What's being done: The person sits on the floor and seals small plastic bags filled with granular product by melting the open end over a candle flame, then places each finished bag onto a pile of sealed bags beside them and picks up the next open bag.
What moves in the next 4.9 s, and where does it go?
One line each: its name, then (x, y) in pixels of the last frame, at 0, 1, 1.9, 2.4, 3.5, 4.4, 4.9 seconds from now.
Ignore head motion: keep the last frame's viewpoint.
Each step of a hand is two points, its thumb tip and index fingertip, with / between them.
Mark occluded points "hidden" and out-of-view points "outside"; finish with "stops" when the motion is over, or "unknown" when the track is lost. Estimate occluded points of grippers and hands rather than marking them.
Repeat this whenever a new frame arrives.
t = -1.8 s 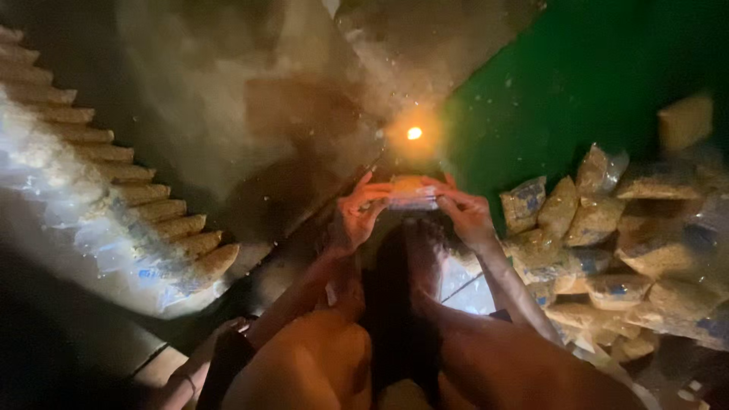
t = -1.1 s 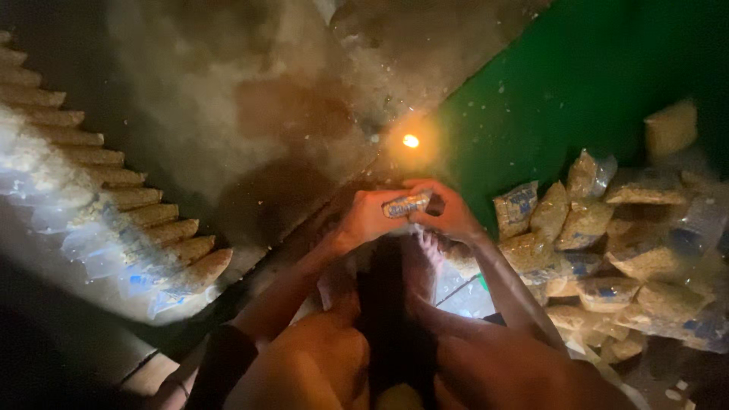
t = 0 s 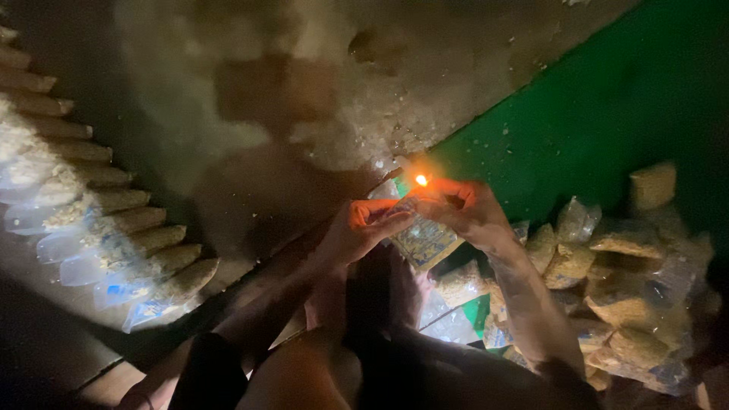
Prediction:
small plastic bag of grain: (421, 236) (434, 218) (457, 224) (463, 227) hidden (637, 193) (637, 193)
small plastic bag of grain: (180, 287) (180, 287) (180, 287) (180, 287) (197, 281) (406, 237) (393, 237)
left hand: (406, 218)/(413, 214) (415, 197)/(425, 188) (440, 187)/(445, 185) (451, 185)/(454, 193) (174, 343)/(147, 343) (411, 299)/(416, 259) (383, 264)/(384, 259)
right hand: (423, 210)/(417, 204) (447, 185)/(441, 169) (480, 195)/(471, 184) (491, 195)/(480, 179) (456, 306)/(458, 286) (423, 292)/(424, 249) (446, 273)/(436, 266)

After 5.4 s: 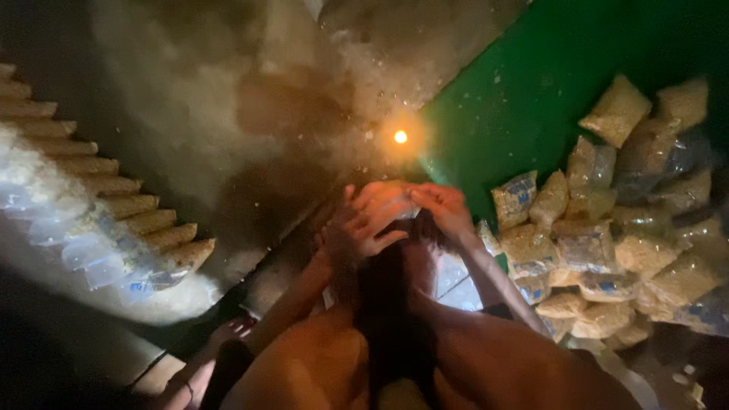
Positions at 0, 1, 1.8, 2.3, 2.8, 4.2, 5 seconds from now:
small plastic bag of grain: (393, 203) (414, 179) (426, 141) (429, 136) (434, 143) (427, 217) (697, 145)
left hand: (394, 228)/(383, 197) (393, 162)/(404, 148) (402, 120)/(410, 111) (404, 105)/(416, 110) (414, 105)/(421, 120) (416, 177)/(423, 179) (223, 128)/(201, 100)
right hand: (414, 192)/(409, 183) (393, 145)/(392, 144) (422, 94)/(415, 93) (433, 86)/(427, 74) (448, 93)/(438, 76) (454, 204)/(455, 192) (479, 220)/(476, 210)

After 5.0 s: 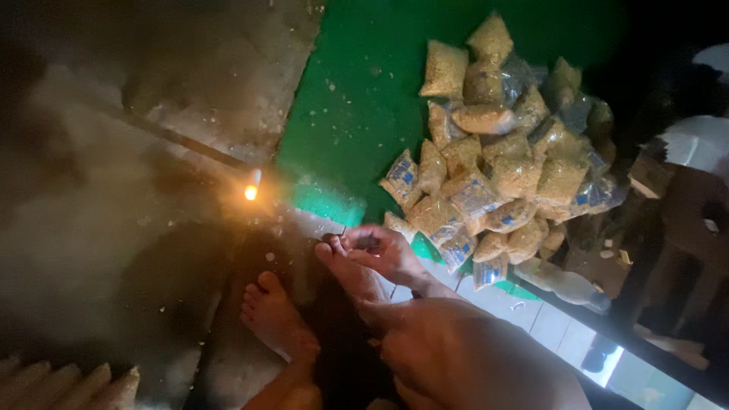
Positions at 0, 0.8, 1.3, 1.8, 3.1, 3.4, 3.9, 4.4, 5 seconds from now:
small plastic bag of grain: (116, 393) (307, 227) (323, 206) (318, 218) (332, 213) (321, 201) (302, 189) (286, 183) (291, 177)
left hand: (71, 300)/(29, 290) (295, 272)/(265, 229) (288, 231)/(287, 218) (285, 245)/(290, 239) (288, 219)/(299, 200) (278, 207)/(284, 188) (271, 188)/(276, 172) (250, 174)/(273, 164) (270, 166)/(285, 168)
right hand: (357, 252)/(353, 242) (315, 236)/(289, 217) (332, 221)/(310, 194) (341, 216)/(329, 217) (300, 206)/(298, 199) (272, 173)/(267, 180) (278, 165)/(273, 160) (277, 154)/(268, 144) (297, 149)/(290, 138)

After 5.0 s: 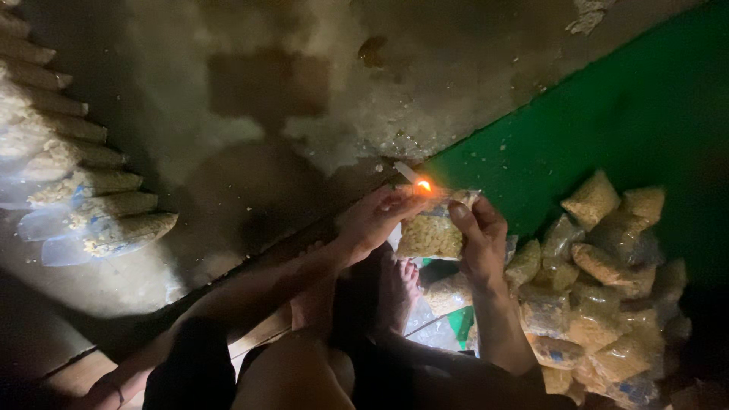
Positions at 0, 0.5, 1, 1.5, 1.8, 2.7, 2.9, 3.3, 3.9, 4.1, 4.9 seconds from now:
small plastic bag of grain: (434, 225) (440, 231) (445, 234) (417, 301) (454, 282) (555, 229) stops
small plastic bag of grain: (126, 233) (126, 233) (126, 233) (126, 233) (198, 238) (355, 248) (383, 232) (401, 237) (392, 235) (391, 239) (401, 253)
left hand: (416, 201)/(420, 207) (438, 203)/(446, 203) (444, 206)/(447, 207) (406, 282)/(413, 269) (218, 249)/(190, 236) (365, 296)/(367, 267) (393, 278)/(389, 222) (384, 259)/(388, 239) (376, 257)/(381, 253) (377, 237)/(381, 232) (415, 272)/(410, 240)
right hand: (457, 210)/(455, 197) (472, 218)/(470, 201) (480, 225)/(476, 205) (456, 311)/(459, 301) (473, 298)/(472, 290) (380, 277)/(376, 243) (399, 257)/(399, 224) (425, 269)/(425, 235) (435, 260)/(428, 255) (430, 240)/(421, 239) (418, 262)/(413, 233)

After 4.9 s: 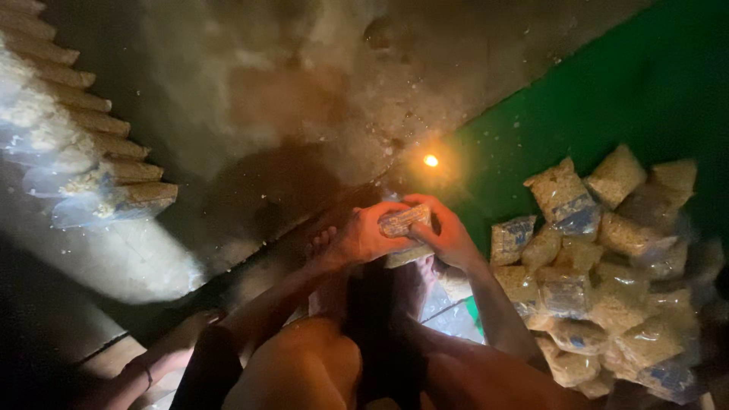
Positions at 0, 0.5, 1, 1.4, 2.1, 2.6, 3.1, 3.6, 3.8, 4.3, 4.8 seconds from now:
small plastic bag of grain: (406, 231) (426, 212) (427, 192) (430, 187) (434, 180) (442, 183) (450, 189) (438, 261) (490, 285) (550, 266) (613, 244)
small plastic bag of grain: (131, 202) (131, 202) (131, 202) (131, 202) (131, 202) (131, 202) (131, 202) (131, 202) (131, 202) (131, 202) (159, 210)
left hand: (410, 239)/(405, 208) (412, 201)/(419, 182) (415, 192)/(419, 180) (419, 181)/(427, 175) (434, 169)/(443, 168) (446, 169)/(448, 173) (453, 174)/(453, 183) (431, 227)/(439, 228) (408, 251)/(416, 232) (166, 212)/(117, 205) (174, 216)/(169, 213)
right hand: (414, 230)/(409, 202) (420, 188)/(420, 174) (428, 165)/(425, 163) (443, 158)/(442, 150) (462, 164)/(455, 146) (476, 171)/(469, 151) (486, 179)/(477, 160) (460, 262)/(460, 245) (518, 291)/(522, 274) (455, 238)/(454, 229) (396, 256)/(391, 238)

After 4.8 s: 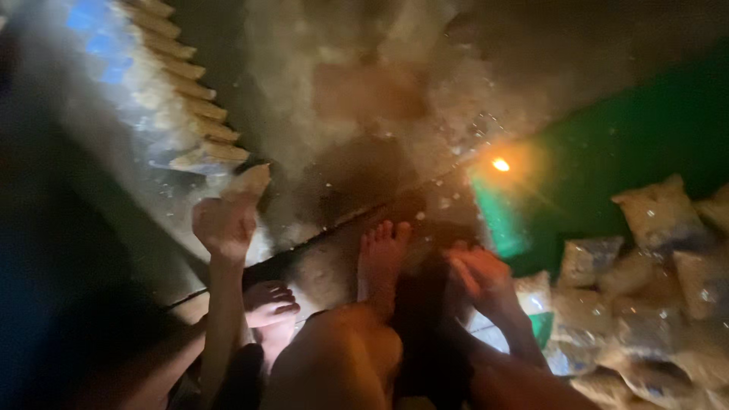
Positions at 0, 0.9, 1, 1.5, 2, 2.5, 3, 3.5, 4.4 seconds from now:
small plastic bag of grain: (241, 190) (466, 228) (467, 226) (457, 224) (453, 226) (463, 223) (474, 233) (469, 242) (503, 221)
left hand: (253, 198)/(249, 195) (445, 230)/(453, 203) (445, 228)/(452, 206) (434, 216)/(444, 215) (436, 213)/(447, 215) (440, 215)/(448, 215) (464, 252)/(466, 222) (470, 251)/(473, 219) (488, 199)/(495, 188)
right hand: (451, 263)/(448, 244) (477, 251)/(491, 192) (480, 249)/(493, 194) (483, 248)/(486, 222) (478, 248)/(477, 224) (498, 240)/(488, 233) (502, 232)/(493, 229) (476, 244)/(479, 213) (502, 178)/(499, 164)

